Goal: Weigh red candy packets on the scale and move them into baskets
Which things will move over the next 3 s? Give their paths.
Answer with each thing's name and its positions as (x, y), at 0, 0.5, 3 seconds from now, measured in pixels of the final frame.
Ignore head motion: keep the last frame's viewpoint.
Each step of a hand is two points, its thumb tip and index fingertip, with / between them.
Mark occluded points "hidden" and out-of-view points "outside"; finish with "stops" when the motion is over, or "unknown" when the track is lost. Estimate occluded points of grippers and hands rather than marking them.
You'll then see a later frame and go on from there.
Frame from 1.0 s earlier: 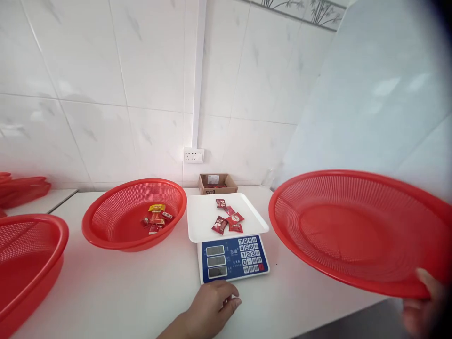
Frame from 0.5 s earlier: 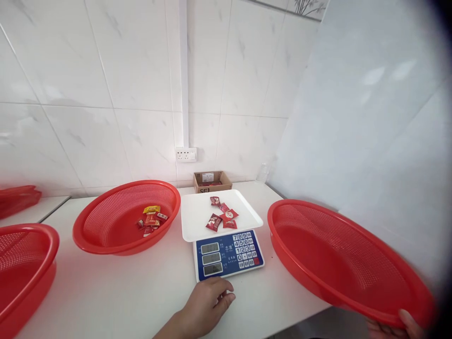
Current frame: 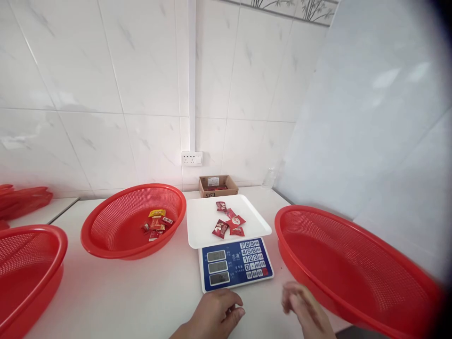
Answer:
right hand: (276, 284)/(273, 281) (212, 235)/(215, 211) (230, 220)/(227, 217)

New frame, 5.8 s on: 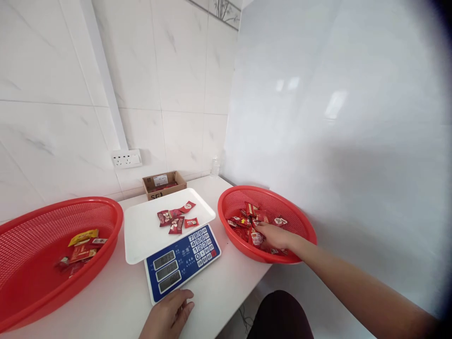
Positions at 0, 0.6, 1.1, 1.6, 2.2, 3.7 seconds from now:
left hand: (191, 303)/(194, 299) (191, 302)/(194, 299) (190, 301)/(193, 299) (190, 303)/(193, 300) (189, 306)/(194, 301) (186, 299)/(188, 290)
right hand: (262, 245)/(253, 233) (264, 201)/(262, 198) (255, 243)/(248, 234) (248, 237)/(236, 231) (263, 197)/(258, 199) (190, 227)/(188, 214)

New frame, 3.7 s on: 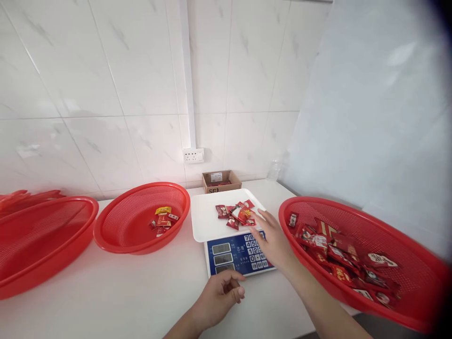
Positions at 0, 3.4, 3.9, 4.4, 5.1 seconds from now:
red perforated basket: (41, 242) (154, 217) (150, 229) stops
dark red candy packet: (222, 211) (222, 211) (222, 211) (231, 216) (176, 243)
left hand: (247, 289)/(246, 282) (150, 244)/(151, 237) (222, 230)/(219, 214) (229, 219)/(226, 202) (171, 205)/(163, 207)

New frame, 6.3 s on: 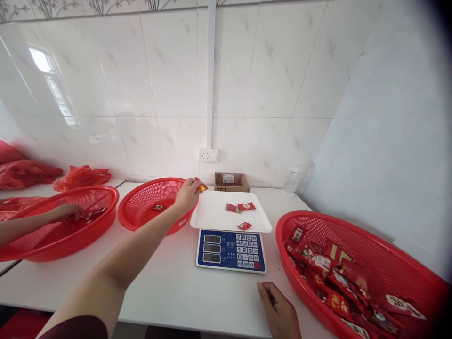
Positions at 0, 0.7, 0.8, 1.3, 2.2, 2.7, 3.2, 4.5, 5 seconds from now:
red and gold candy packet: (201, 187) hidden hidden hidden (161, 218) stops
small red candy packet: (232, 207) (239, 205) (227, 197) hidden hidden hidden hidden hidden hidden
red candy packet with white logo: (246, 206) (246, 206) (246, 206) (246, 206) (250, 205) hidden hidden (179, 212) (179, 212)
left hand: (199, 192)/(203, 185) (240, 212)/(240, 206) (234, 210)/(236, 204) (203, 201)/(205, 197) (251, 209)/(249, 203) (194, 201)/(193, 193) (180, 225)/(184, 218) (240, 305)/(241, 313) (239, 312)/(243, 317)

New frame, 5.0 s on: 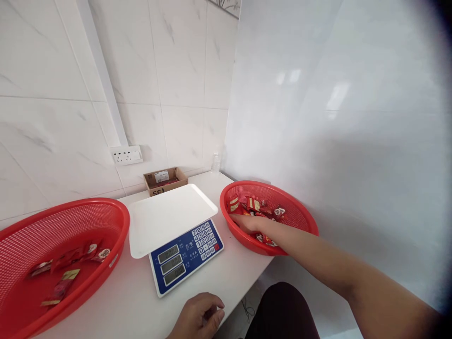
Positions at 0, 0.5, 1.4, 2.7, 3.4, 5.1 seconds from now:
large red and yellow candy packet: hidden (249, 221) (248, 219) (245, 220) (242, 196) hidden
right hand: (242, 224)/(238, 224) (261, 227)/(255, 226) (253, 229)/(250, 226) (249, 229)/(248, 224) (242, 201)/(245, 201) unknown

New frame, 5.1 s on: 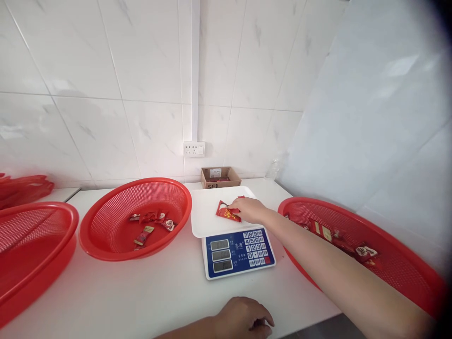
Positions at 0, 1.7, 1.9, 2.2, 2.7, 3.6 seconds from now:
red candy packet: hidden hidden hidden (353, 262) (333, 234) (235, 197)

